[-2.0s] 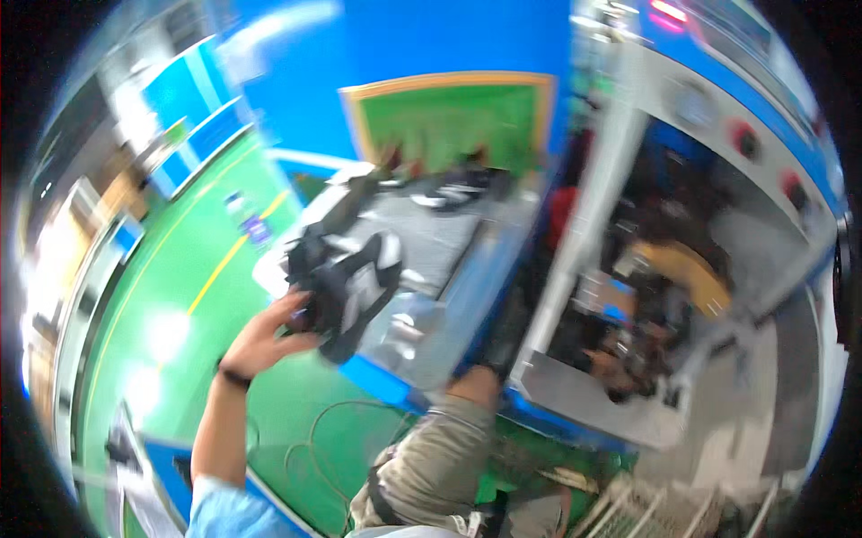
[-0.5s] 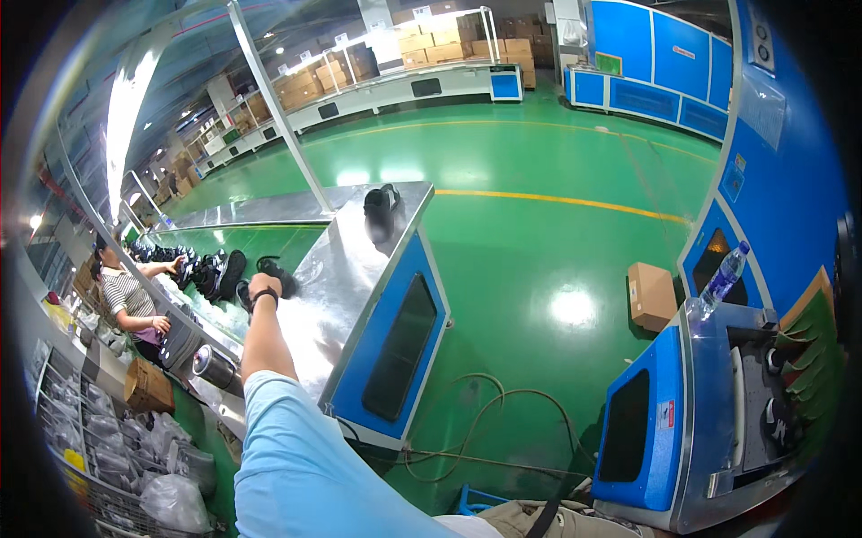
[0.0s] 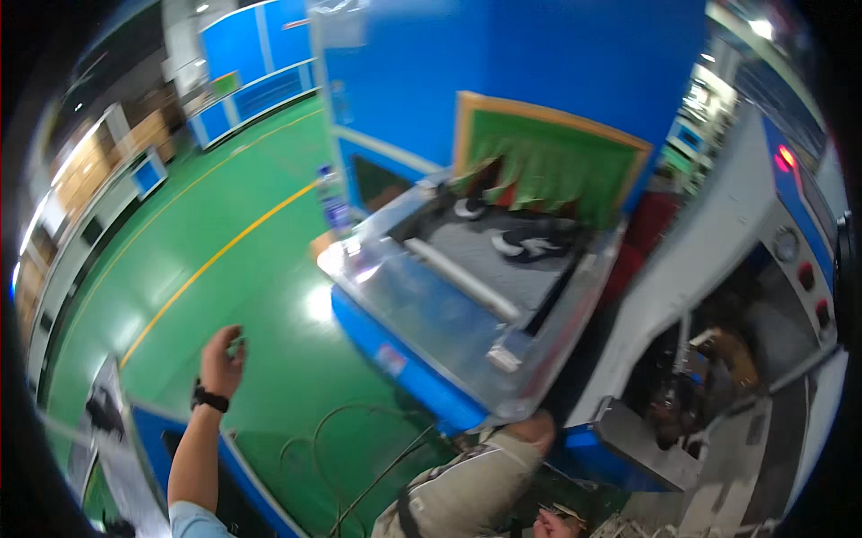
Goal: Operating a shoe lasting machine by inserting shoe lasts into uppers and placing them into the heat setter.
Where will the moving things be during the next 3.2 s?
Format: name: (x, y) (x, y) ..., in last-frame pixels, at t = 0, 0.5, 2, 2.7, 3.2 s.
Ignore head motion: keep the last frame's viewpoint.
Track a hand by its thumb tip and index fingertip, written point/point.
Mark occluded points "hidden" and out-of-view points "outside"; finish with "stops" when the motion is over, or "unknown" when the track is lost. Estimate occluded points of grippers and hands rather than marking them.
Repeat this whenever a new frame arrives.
black sneaker with white logo: (532, 245) (556, 241) (745, 421) (758, 413) outside
left hand: (241, 344)/(237, 331) (550, 259)/(539, 230) (583, 514)/(567, 517) (580, 531)/(565, 531) (640, 497)/(638, 525)
right hand: (539, 524)/(541, 515) outside (733, 408)/(748, 367) (744, 395)/(782, 354) outside

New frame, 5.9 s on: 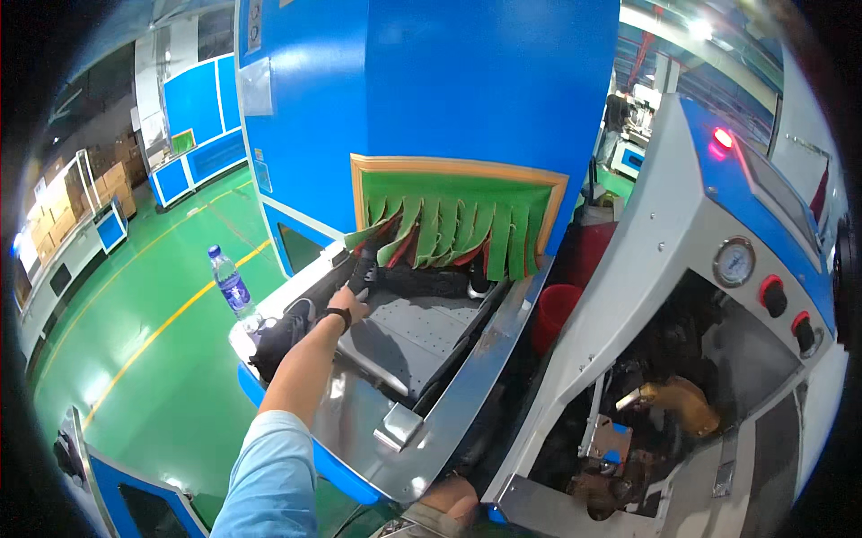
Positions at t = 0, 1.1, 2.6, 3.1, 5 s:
black sneaker with white logo: (362, 273) outside (682, 484) (672, 469) outside
left hand: (357, 304)/(338, 294) outside/(374, 535) (594, 528)/outside (582, 515)/(585, 529) (302, 517)/(308, 504)
right hand: outside outside (679, 476)/(706, 417) (676, 448)/(704, 398) unknown

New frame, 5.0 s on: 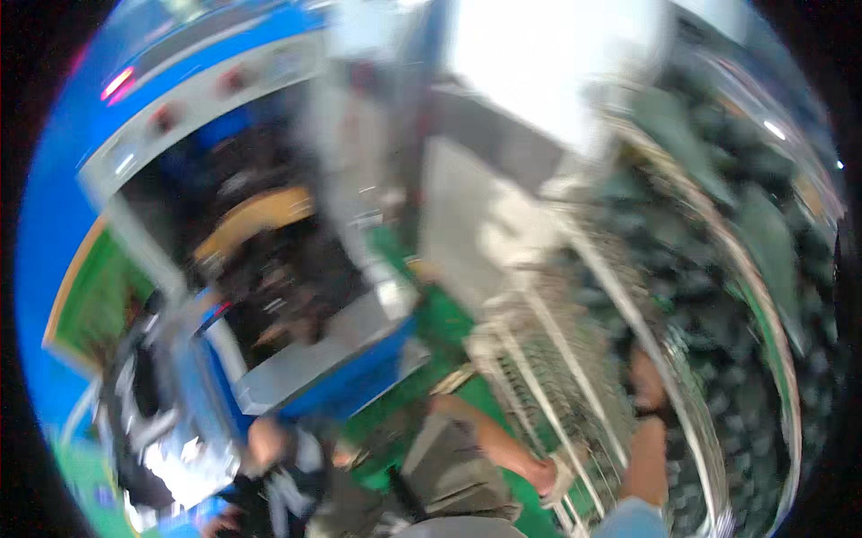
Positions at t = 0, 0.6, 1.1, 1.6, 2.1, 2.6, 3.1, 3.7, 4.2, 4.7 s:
black sneaker with white logo: (285, 484) (157, 478) hidden hidden hidden hidden hidden hidden hidden hidden
black sneaker with white logo: (163, 304) (163, 304) (163, 304) (163, 304) (163, 304) (157, 307) (289, 430) (329, 473) (373, 476) (382, 390)
green plastic shoe last: hidden hidden hidden hidden hidden hidden (298, 410) (320, 456) hidden hidden
left hand: (235, 535)/(226, 524) (170, 500)/(164, 505) unknown
right hand: (631, 361)/(638, 348) (464, 399)/(454, 374) (361, 441)/(352, 424) (391, 453)/(386, 434) (419, 470)/(411, 449) (416, 461)/(415, 441) (313, 473)/(292, 434) (345, 513)/(346, 426) (386, 502)/(370, 443) (398, 383)/(380, 317)

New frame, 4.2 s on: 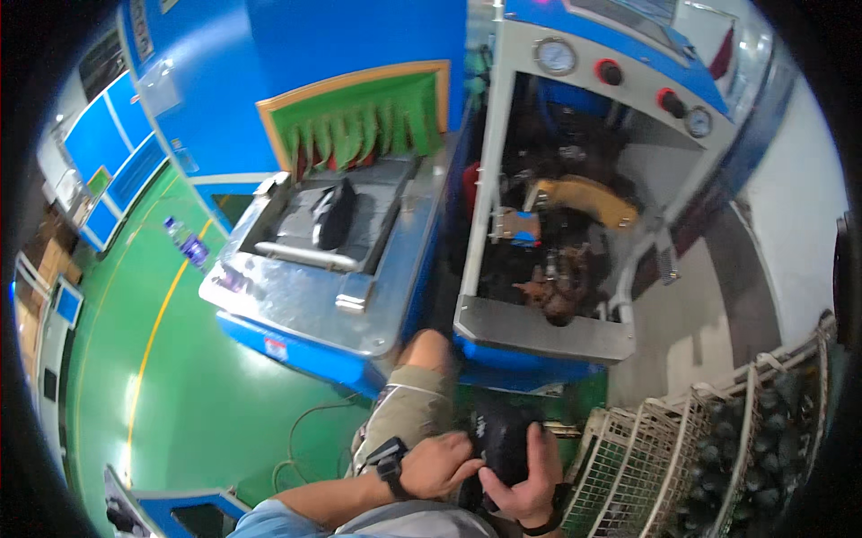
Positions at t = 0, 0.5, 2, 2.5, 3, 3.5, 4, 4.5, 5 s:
black sneaker with white logo: (501, 447) (600, 394) (623, 248) (613, 237) (579, 240) (524, 438) (491, 490) (496, 479) (248, 261)
green plastic shoe last: hidden hidden hidden hidden hidden (585, 268) (578, 260) outside hidden
left hand: (481, 467)/(465, 456) (478, 379)/(487, 402) (493, 410)/(496, 418) (489, 392)/(489, 398) (631, 197)/(616, 187) (488, 376)/(513, 396) (462, 495)/(467, 477) (445, 467)/(452, 454) (237, 295)/(235, 276)
right hand: (486, 473)/(534, 422) (621, 396)/(625, 340) (601, 244)/(631, 188) (599, 289)/(648, 223) (583, 251)/(595, 246) (520, 477)/(519, 439) (594, 323)/(626, 278) outside outside/(681, 535)

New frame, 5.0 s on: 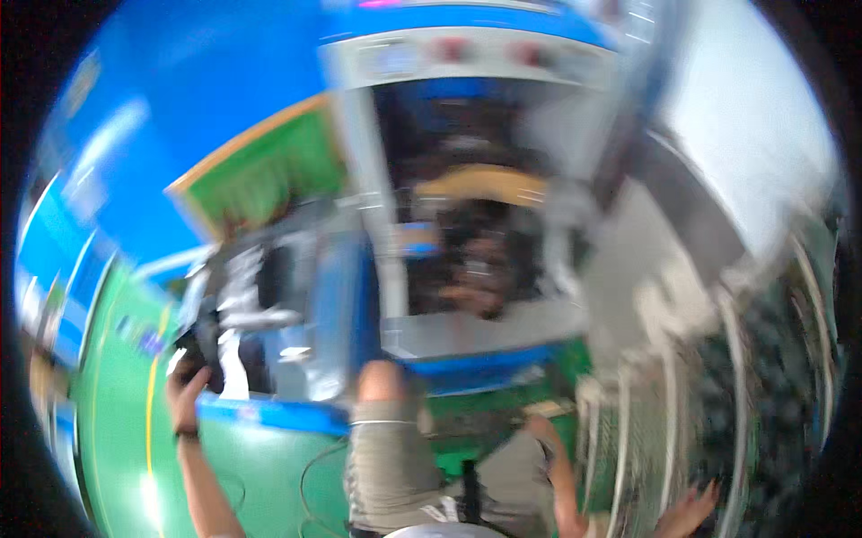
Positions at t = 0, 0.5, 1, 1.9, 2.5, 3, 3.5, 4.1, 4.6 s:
black sneaker with white logo: (276, 276) (262, 273) (394, 372) (543, 260) (517, 242) (539, 288) (491, 460) (508, 497) (342, 422)
green plastic shoe last: hidden hidden hidden hidden hidden (479, 224) (489, 252) outside hidden
left hand: (201, 376)/(195, 358) (278, 287)/(254, 295) (406, 446)/(352, 379) (470, 340)/(476, 357) (466, 313)/(478, 324) (477, 381)/(502, 381) (475, 469)/(481, 458) (472, 505)/(472, 488) (292, 444)/(291, 420)
right hand: (692, 491)/(705, 480) (532, 436)/(535, 427) (410, 416)/(457, 345) (528, 254)/(539, 192) (496, 222)/(499, 180) (524, 331)/(544, 274) (491, 256)/(485, 242) outside (694, 537)/(701, 530)

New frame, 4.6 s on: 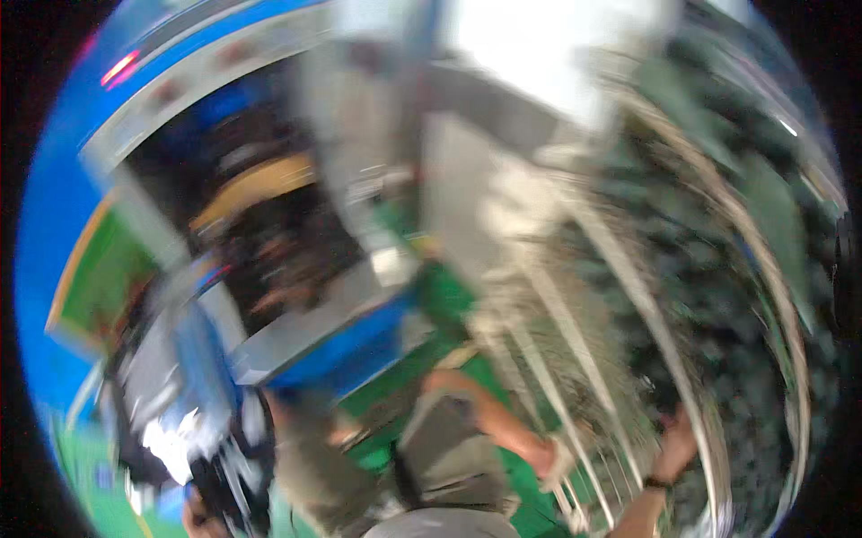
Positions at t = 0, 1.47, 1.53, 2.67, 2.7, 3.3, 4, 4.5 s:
black sneaker with white logo: hidden (123, 365) (123, 365) (249, 445) (263, 449) (329, 387) (267, 234) (298, 213)
right hand: (673, 414)/(677, 402) (353, 418)/(352, 405) (364, 423)/(365, 412) (283, 484)/(251, 419) (286, 490)/(242, 434) (370, 350)/(351, 321) (262, 227)/(260, 182) (257, 209)/(249, 149)

